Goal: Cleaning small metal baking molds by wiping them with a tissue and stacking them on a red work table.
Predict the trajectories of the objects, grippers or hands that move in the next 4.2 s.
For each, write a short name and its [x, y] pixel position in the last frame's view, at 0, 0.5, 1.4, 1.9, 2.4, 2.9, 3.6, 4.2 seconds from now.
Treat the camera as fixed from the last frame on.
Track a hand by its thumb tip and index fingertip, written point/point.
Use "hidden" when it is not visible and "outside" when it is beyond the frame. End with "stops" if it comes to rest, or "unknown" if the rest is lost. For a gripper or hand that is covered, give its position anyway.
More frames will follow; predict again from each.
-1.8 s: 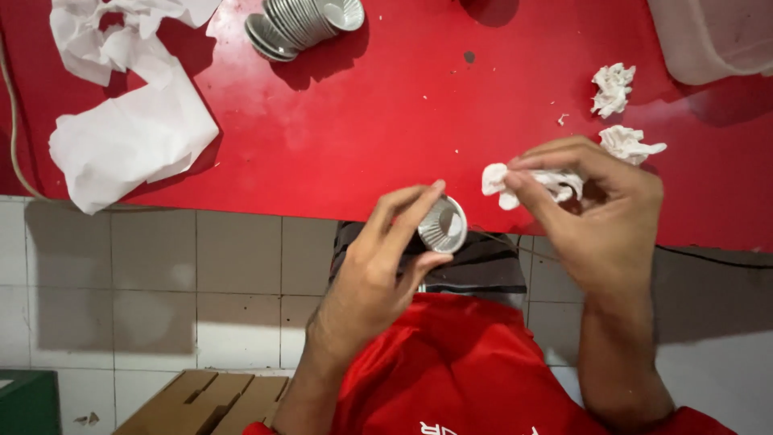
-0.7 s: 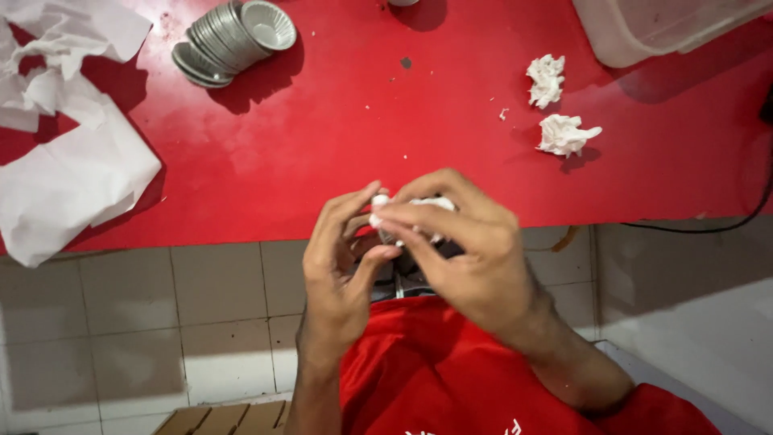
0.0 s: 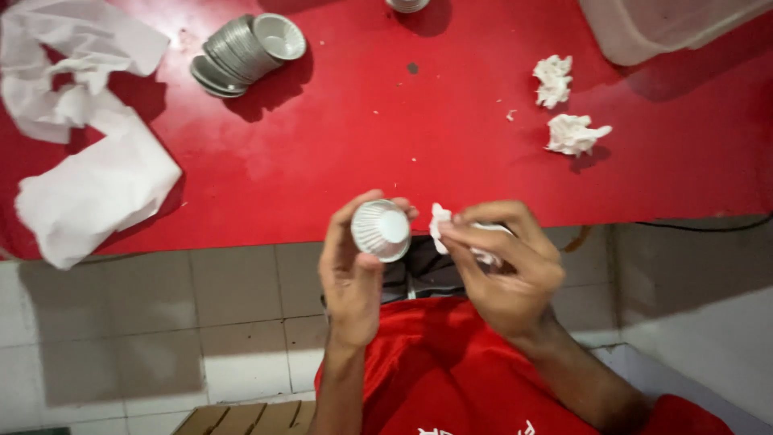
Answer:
small fluted metal baking mold: [380, 230] [386, 243] [397, 239] [398, 230] [410, 235] [410, 230] [390, 219] [454, 242]
crumpled white tissue: [461, 233] [450, 244] [451, 239] [447, 246] [456, 230] [457, 234] [494, 178] [472, 201]
left hand: [371, 259]/[378, 198] [364, 274]/[383, 204] [414, 268]/[387, 214] [408, 259]/[382, 205] [417, 267]/[399, 202] [417, 260]/[400, 197] [399, 243]/[372, 189] [472, 281]/[452, 203]
right hand: [442, 229]/[446, 223] [437, 247]/[436, 250] [438, 231]/[439, 224] [429, 239]/[432, 237] [430, 217]/[436, 212] [431, 229]/[431, 220] [488, 186]/[504, 157] [471, 220]/[474, 201]

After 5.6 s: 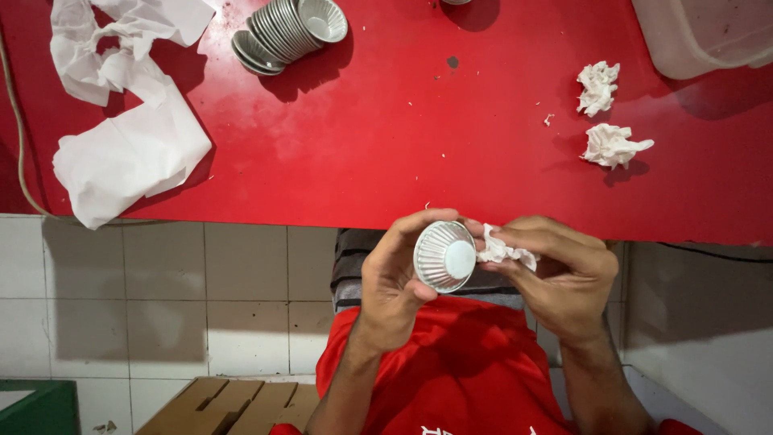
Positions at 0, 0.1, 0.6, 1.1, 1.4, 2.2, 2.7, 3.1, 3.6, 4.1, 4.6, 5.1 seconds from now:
small fluted metal baking mold: [444, 256] [443, 257] [442, 239] [433, 229] [449, 225] [431, 218] [427, 236] [431, 238] [408, 240] [409, 230] [388, 219] [414, 251]
crumpled white tissue: [502, 250] [504, 251] [488, 247] [479, 243] [487, 220] [460, 234] [453, 221] [435, 252] [447, 235] [455, 231] [432, 250] [446, 228]
left hand: [428, 297]/[454, 211] [429, 297]/[453, 211] [446, 275]/[439, 201] [446, 264]/[424, 193] [456, 253]/[439, 192] [436, 245]/[422, 189] [428, 262]/[423, 214] [436, 271]/[425, 208] [417, 273]/[399, 210] [423, 260]/[389, 201] [409, 247]/[369, 199] [421, 281]/[400, 220]
right hand: [476, 262]/[489, 235] [481, 262]/[494, 240] [494, 248]/[486, 240] [467, 242]/[470, 240] [477, 231]/[483, 208] [450, 233]/[458, 225] [453, 225]/[458, 214] [440, 245]/[422, 231] [441, 235]/[438, 221] [445, 234]/[448, 229] [421, 246]/[429, 247] [444, 227]/[442, 226]

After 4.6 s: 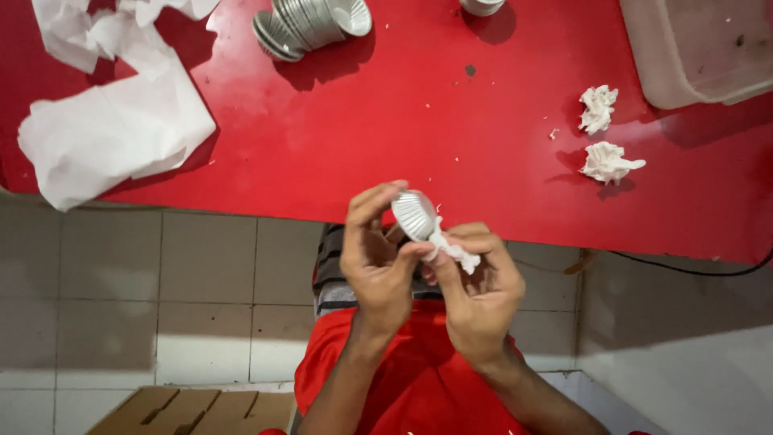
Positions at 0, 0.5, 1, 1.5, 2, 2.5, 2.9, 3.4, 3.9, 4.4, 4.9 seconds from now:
small fluted metal baking mold: [413, 215] [438, 249] [435, 265] [374, 237] [400, 222] [416, 209] [463, 194] [481, 211] [501, 222] [487, 237] [496, 240]
crumpled white tissue: [449, 249] [465, 228] [443, 243] [408, 228] [434, 245] [447, 233] [494, 219] [514, 233] [525, 229] [514, 246] [512, 248]
left hand: [435, 244]/[393, 194] [446, 278]/[423, 217] [433, 286]/[429, 227] [365, 267]/[366, 206] [410, 249]/[386, 196] [433, 239]/[397, 181] [487, 217]/[443, 172] [503, 236]/[459, 190] [516, 249]/[483, 194] [495, 265]/[465, 206] [511, 273]/[479, 211]
right hand: [438, 245]/[447, 246] [463, 227]/[460, 226] [444, 237]/[428, 229] [411, 223]/[397, 215] [422, 246]/[420, 243] [439, 232]/[444, 236] [485, 229]/[483, 220] [502, 244]/[523, 212] [515, 240]/[522, 210] [501, 253]/[508, 226] [501, 254]/[510, 231]

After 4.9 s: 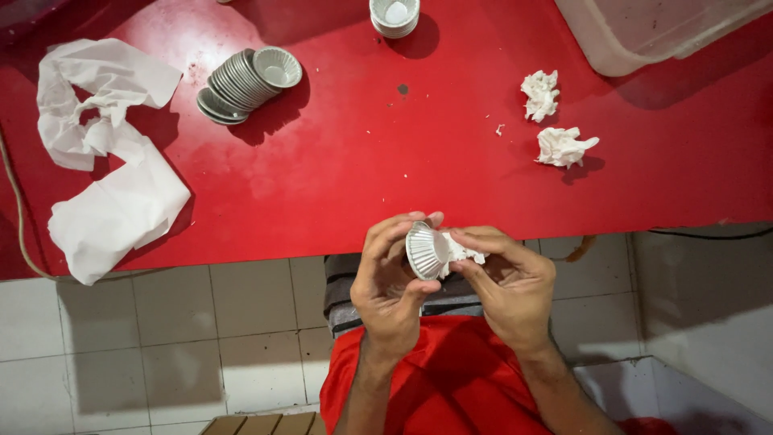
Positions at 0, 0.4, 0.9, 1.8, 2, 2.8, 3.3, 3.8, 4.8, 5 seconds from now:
small fluted metal baking mold: [426, 250] [426, 236] [420, 222] hidden hidden hidden hidden hidden hidden hidden
crumpled white tissue: [459, 251] [464, 245] [437, 220] outside outside outside outside outside [502, 55] [501, 28]
left hand: [441, 280]/[409, 224] [443, 261]/[407, 218] [428, 244]/[405, 198] unknown
right hand: [449, 259]/[454, 235] [448, 257]/[457, 235] [432, 219]/[428, 204] outside unknown

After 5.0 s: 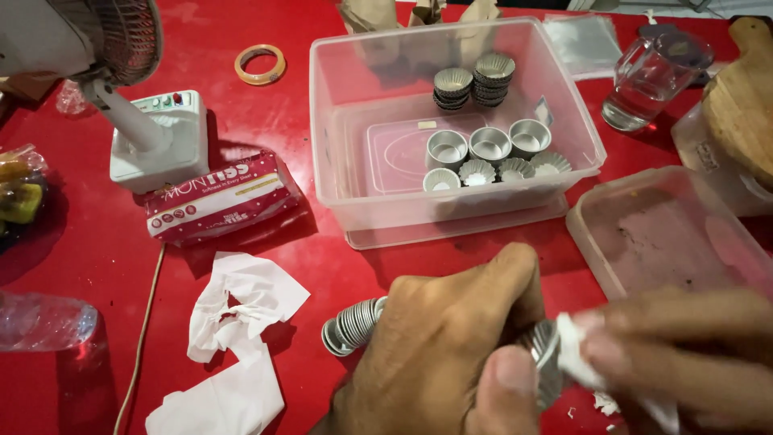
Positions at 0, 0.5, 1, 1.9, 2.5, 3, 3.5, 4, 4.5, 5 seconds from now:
small fluted metal baking mold: [545, 364] [524, 376] [544, 344] [548, 331] [614, 352] [599, 315] [611, 350] outside outside outside
crumpled white tissue: [586, 358] [583, 408] [621, 372] [568, 339] [650, 314] [631, 292] [622, 362] outside outside outside
left hand: [527, 351]/[514, 336] [492, 363]/[506, 343] [535, 320]/[519, 323] [542, 275]/[522, 321] [640, 308]/[580, 335] [613, 248]/[570, 294] [637, 313]/[572, 333] outside outside outside
right hand: [681, 402]/[635, 364] [648, 427]/[630, 327] [683, 383]/[652, 311] [593, 408]/[566, 348] [652, 310]/[648, 309] [627, 315]/[622, 291] [695, 390]/[615, 369] outside outside outside

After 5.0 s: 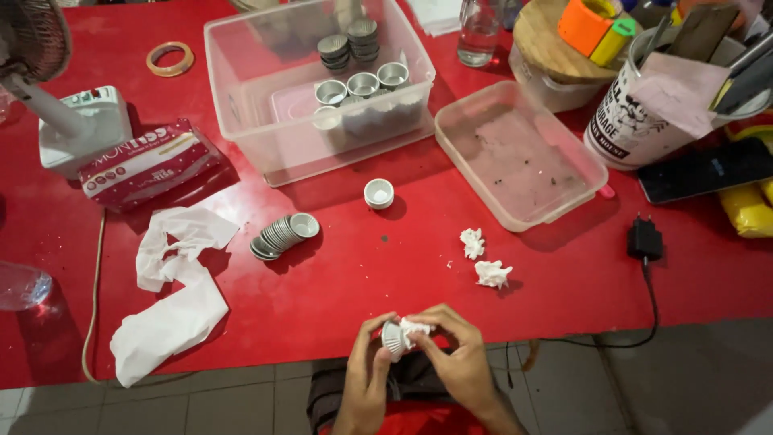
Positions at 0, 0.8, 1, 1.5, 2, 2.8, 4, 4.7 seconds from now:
small fluted metal baking mold: [394, 340] [364, 323] [369, 341] [349, 308] [388, 400] outside outside outside
crumpled white tissue: [415, 329] [395, 325] [389, 325] [382, 314] [415, 382] outside outside outside
left hand: [382, 343]/[394, 317] [350, 329]/[362, 305] [362, 338]/[368, 324] [335, 314]/[355, 297] [379, 421]/[387, 369] outside outside outside
right hand: [409, 334]/[405, 323] [390, 328]/[389, 315] [393, 331]/[385, 313] [381, 318]/[384, 313] [409, 388]/[407, 374] outside outside outside

